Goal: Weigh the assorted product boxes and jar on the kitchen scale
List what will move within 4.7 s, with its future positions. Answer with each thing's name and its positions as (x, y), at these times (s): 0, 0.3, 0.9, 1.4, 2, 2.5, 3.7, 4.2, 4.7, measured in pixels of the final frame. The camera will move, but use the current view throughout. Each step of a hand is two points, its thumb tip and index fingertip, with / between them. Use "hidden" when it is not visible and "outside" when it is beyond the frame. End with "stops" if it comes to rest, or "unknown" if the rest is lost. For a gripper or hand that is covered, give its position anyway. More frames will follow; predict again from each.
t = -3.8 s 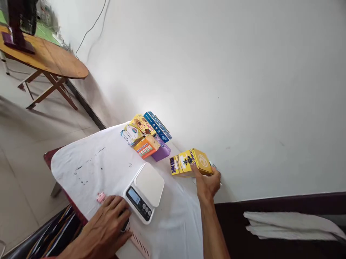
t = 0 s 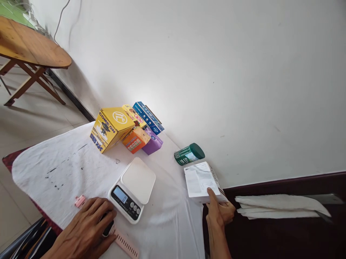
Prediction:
white Super Meal box: (203, 183) (202, 195) (167, 183) (167, 183) (173, 189) (172, 187) (125, 159) stops
green jar: (189, 154) (189, 154) (189, 154) (189, 154) (189, 154) (189, 154) (189, 154) (189, 154) (197, 161)
white kitchen scale: (132, 189) (132, 189) (132, 189) (134, 191) (144, 205) (145, 202) stops
left hand: (113, 228)/(118, 218) (111, 229)/(117, 219) (116, 215)/(120, 184) (126, 210)/(130, 184) (134, 225)/(142, 195) outside/(117, 217) (113, 238)/(116, 216) unknown
right hand: (206, 187)/(218, 196) (210, 208)/(223, 211) (178, 208)/(192, 195) (177, 206)/(190, 193) (184, 211)/(196, 195) (185, 204)/(194, 189) (165, 174)/(184, 168) (186, 147)/(201, 156) (193, 159)/(204, 159)

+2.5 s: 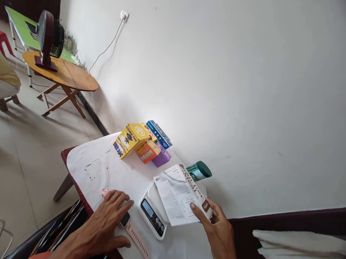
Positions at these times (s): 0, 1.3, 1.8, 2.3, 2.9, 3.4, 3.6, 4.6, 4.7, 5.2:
white Super Meal box: (181, 195) (141, 165) stops
green jar: (199, 171) (199, 171) (197, 171) (204, 177) (182, 193) (181, 192) (181, 195) (114, 146) (112, 147) (114, 154)
left hand: (124, 244)/(135, 208) (131, 226)/(135, 208) unknown
right hand: (193, 205)/(201, 198) (176, 177)/(192, 176) (194, 164)/(209, 175) (200, 173)/(211, 176) (179, 193)/(189, 186) (183, 191)/(204, 186) (186, 194)/(206, 188) (109, 141)/(140, 127) (104, 144)/(134, 129) (113, 150)/(138, 131)

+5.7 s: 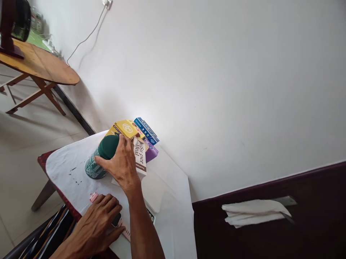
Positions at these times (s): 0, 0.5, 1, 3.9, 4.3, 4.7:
white Super Meal box: (138, 160) (138, 160) (138, 160) (138, 160) (129, 164) (133, 165)
green jar: (103, 157) (196, 172) (172, 185) (172, 152) stops
right hand: (93, 158)/(116, 133) (200, 169)/(220, 152) (170, 179)/(185, 170) (168, 160)/(172, 158) (128, 160)/(146, 157) (144, 161)/(153, 159)

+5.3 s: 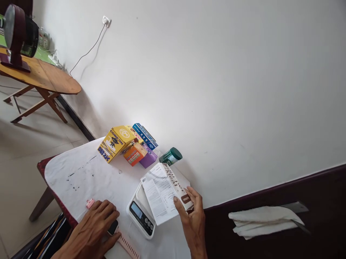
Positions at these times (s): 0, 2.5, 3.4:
white Super Meal box: (165, 192) (179, 166) (179, 166)
right hand: (176, 197)/(187, 187) (143, 146)/(154, 137) unknown

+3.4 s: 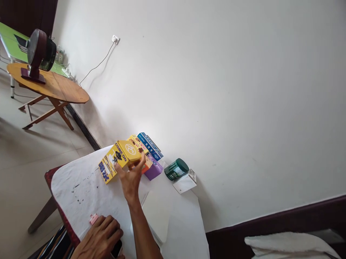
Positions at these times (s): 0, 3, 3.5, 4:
purple pack: (154, 169) (156, 167) (156, 173) (167, 208)

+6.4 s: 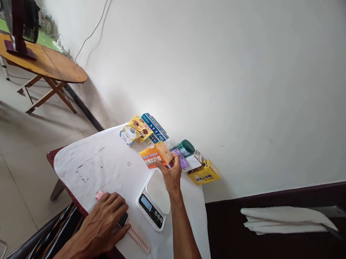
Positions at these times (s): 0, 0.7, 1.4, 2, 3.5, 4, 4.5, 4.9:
small orange box: (156, 155) (170, 186) (179, 187) (190, 177) (184, 175) stops
small white and blue pack: (129, 135) (129, 135) (129, 135) (129, 135) (129, 134) (129, 137) (130, 136) (138, 146)
pink smartwatch: (123, 219) (123, 219) (123, 219) (123, 219) (118, 207) (136, 252) (138, 251) (130, 243)
left hand: (128, 220)/(128, 216) (128, 220)/(129, 214) (128, 221)/(130, 213) (122, 225)/(131, 206) (104, 219)/(122, 197) (124, 255)/outside outside/(149, 241) (128, 243)/(124, 243)
right hand: (156, 160)/(166, 153) (172, 195)/(186, 181) (176, 197)/(184, 191) (183, 177)/(192, 184) (128, 137)/(139, 133) (129, 140)/(139, 137) (126, 141)/(137, 133) (135, 151)/(144, 144)

